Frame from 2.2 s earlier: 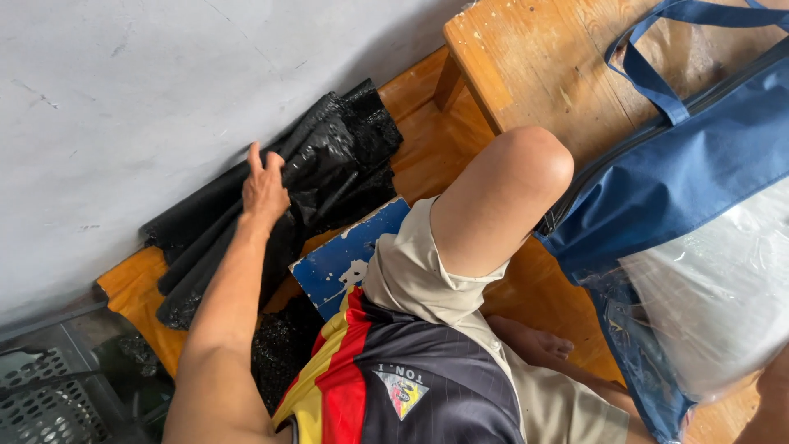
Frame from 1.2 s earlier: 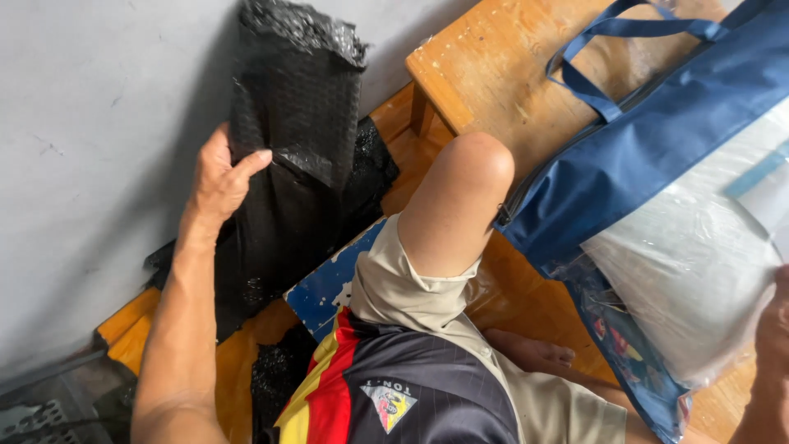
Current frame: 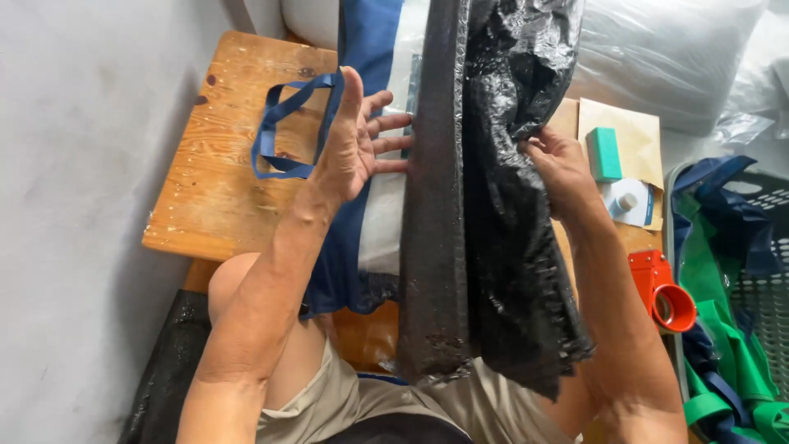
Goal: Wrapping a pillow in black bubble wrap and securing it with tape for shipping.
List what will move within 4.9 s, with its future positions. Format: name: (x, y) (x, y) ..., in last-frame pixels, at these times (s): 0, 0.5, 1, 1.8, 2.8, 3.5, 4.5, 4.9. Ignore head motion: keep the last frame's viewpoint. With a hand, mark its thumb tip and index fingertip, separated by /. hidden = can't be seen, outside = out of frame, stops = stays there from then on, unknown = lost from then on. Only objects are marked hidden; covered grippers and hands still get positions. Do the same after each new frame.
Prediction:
black bubble wrap sheet: (491, 185) (481, 174) (462, 173) (460, 190) (458, 193) (444, 185) (425, 183) (456, 166)
left hand: (340, 82)/(394, 92) (410, 140)/(352, 56) (461, 148)/(441, 141) (438, 134)/(444, 123) (395, 125)/(393, 106) (399, 143)/(362, 70) (370, 112)/(359, 84) (365, 124)/(353, 84)
right hand: (522, 149)/(512, 131) (532, 137)/(531, 122) (490, 151)/(494, 144) (560, 124)/(571, 112) (572, 143)/(557, 144) (473, 183)/(504, 122) (487, 167)/(489, 140) (582, 151)/(587, 124)

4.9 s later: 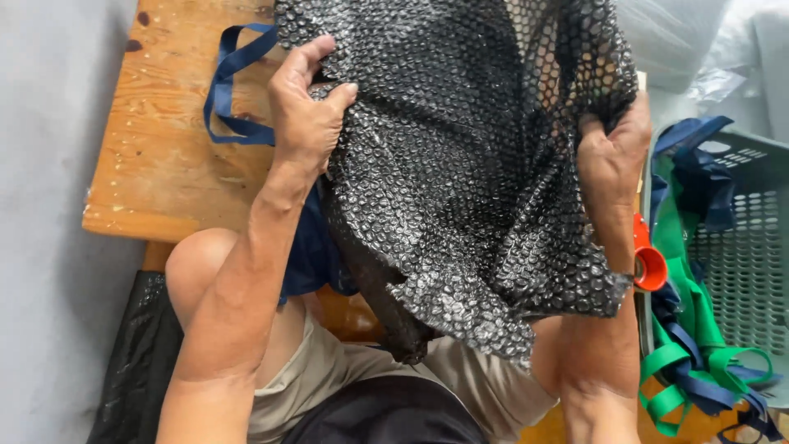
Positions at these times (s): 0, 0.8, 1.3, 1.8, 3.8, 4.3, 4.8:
black bubble wrap sheet: (456, 142) (482, 140) (452, 109) outside outside (443, 25) (450, 30)
left hand: (350, 93)/(334, 42) (366, 82)/(326, 43) outside (686, 1)/(732, 29) (463, 171)/(475, 129) (370, 61)/(327, 60) (350, 62)/(308, 61)
right hand: (593, 123)/(602, 93) (647, 115)/(645, 83) (538, 84)/(543, 52) outside outside outside (534, 135)/(557, 126)

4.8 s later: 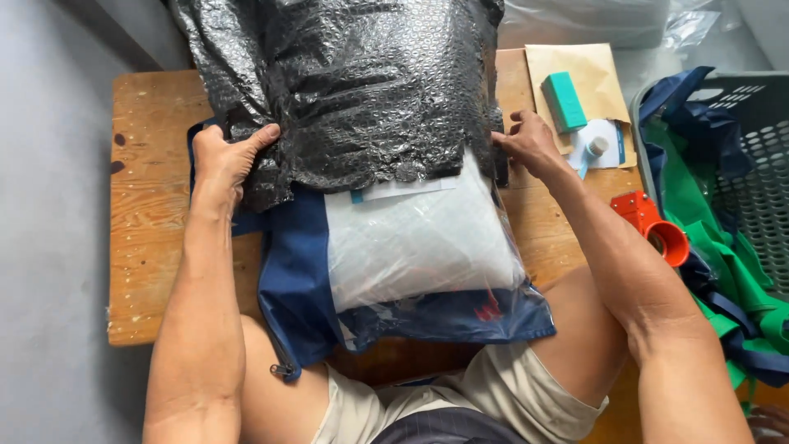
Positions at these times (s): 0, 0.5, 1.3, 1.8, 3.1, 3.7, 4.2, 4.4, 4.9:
black bubble wrap sheet: (370, 68) (381, 79) (370, 135) (372, 135) (363, 110) (367, 129) (366, 115) (365, 109) (356, 101)
left hand: (281, 125)/(248, 133) (217, 123)/(210, 127) (238, 216)/(248, 219) (299, 214)/(284, 202) (277, 175)/(264, 174) (215, 198)/(221, 192) (218, 195)/(226, 189) (207, 173)/(213, 175) (228, 165)/(232, 165)
right hand: (487, 136)/(512, 120) (569, 96)/(561, 88) (543, 186)/(534, 177) (490, 166)/(491, 161) (499, 158)/(500, 160) (534, 173)/(532, 163) (517, 197)/(511, 193) (534, 167)/(534, 152) (501, 20)/(489, 45)

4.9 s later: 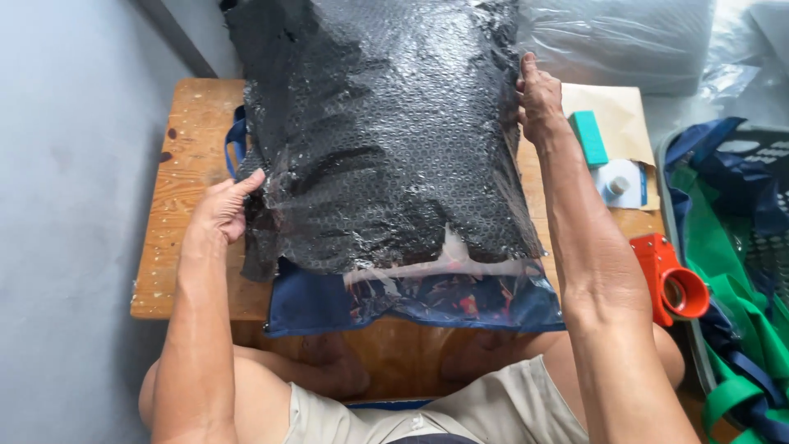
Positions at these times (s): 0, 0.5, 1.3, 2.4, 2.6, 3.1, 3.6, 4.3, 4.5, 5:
black bubble wrap sheet: (382, 123) (386, 125) (399, 137) (385, 133) (389, 133) (382, 141) (386, 146) (395, 160) (406, 144) (397, 125)
left hand: (256, 175)/(260, 175) (259, 176)/(258, 178) (257, 182)/(248, 197) (256, 197)/(253, 204) (253, 199)/(251, 207) (258, 196)/(254, 198) (268, 171)/(253, 155) (407, 225)/(404, 174) (408, 222)/(407, 171) (433, 218)/(422, 156)
right hand: (527, 56)/(514, 78) (525, 74)/(525, 84) (530, 182)/(527, 175) (523, 179)/(522, 192) (526, 178)/(523, 190) (524, 180)/(521, 192) (529, 185)/(530, 208) (503, 187)/(538, 144) (431, 219)/(455, 164) (441, 163)/(458, 134)

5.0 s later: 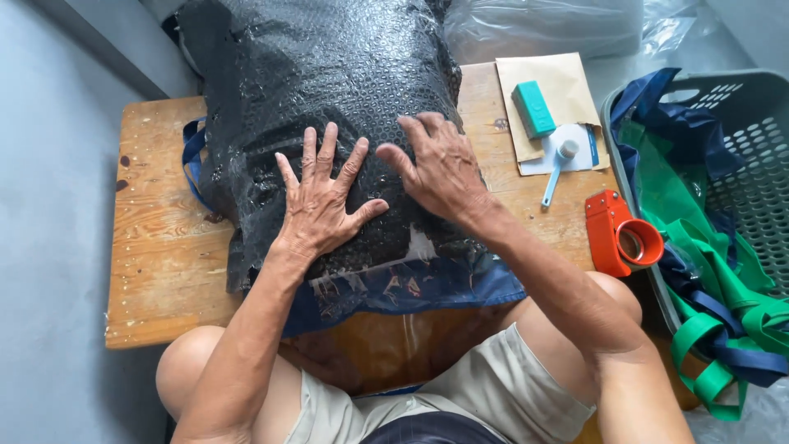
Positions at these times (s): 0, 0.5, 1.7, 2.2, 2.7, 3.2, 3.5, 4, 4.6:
black bubble wrap sheet: (333, 117) (330, 94) (341, 107) (321, 92) (324, 95) (325, 116) (331, 112) (307, 126) (296, 122)
left hand: (387, 207)/(366, 145) (392, 197)/(367, 131) (384, 185)/(362, 121) (388, 193)/(367, 127) (389, 194)/(372, 130) (384, 206)/(368, 142) (370, 186)/(360, 133) (333, 182)/(315, 134) (218, 206)/(226, 222)
right hand: (383, 149)/(400, 117) outside outside (334, 23)/outside (330, 63)/(360, 17) (370, 162)/(380, 115) (367, 172)/(381, 125) (334, 208)/(349, 145) (328, 217)/(349, 151)

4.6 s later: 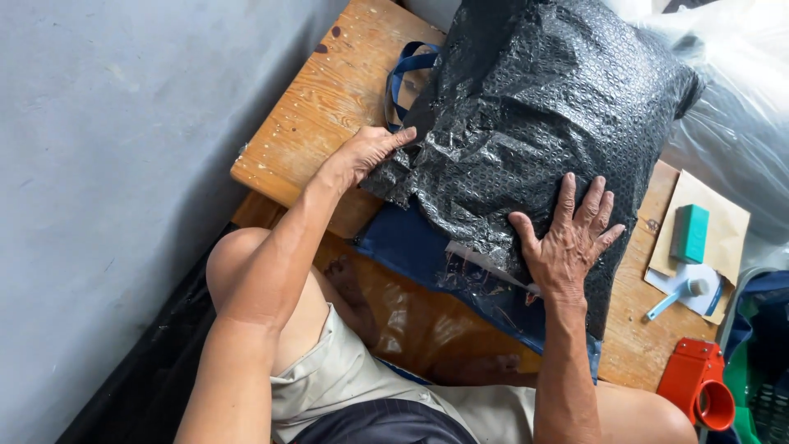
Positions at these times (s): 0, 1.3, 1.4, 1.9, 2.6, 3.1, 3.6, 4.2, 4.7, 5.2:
black bubble wrap sheet: (542, 123) (540, 122) (543, 123) (545, 124) (541, 159) (574, 164) (588, 147) (607, 160) (587, 147) (584, 152)
left hand: (408, 134)/(395, 149) (385, 187)/(373, 175) (375, 191)/(367, 178) (375, 171)/(379, 165) (372, 171)/(365, 158) (558, 214)/(586, 175) (547, 234)/(577, 187) (588, 215)/(599, 162) (586, 195)/(603, 144) (579, 216)/(603, 143)
right hand: (509, 217)/(568, 180) (503, 220)/(574, 172) (502, 220)/(574, 172) (501, 219)/(573, 172) (492, 236)/(578, 178) (490, 230)/(588, 177) (578, 239)/(623, 211) (603, 204)/(634, 168) (587, 186)/(621, 157) (587, 193)/(621, 166)

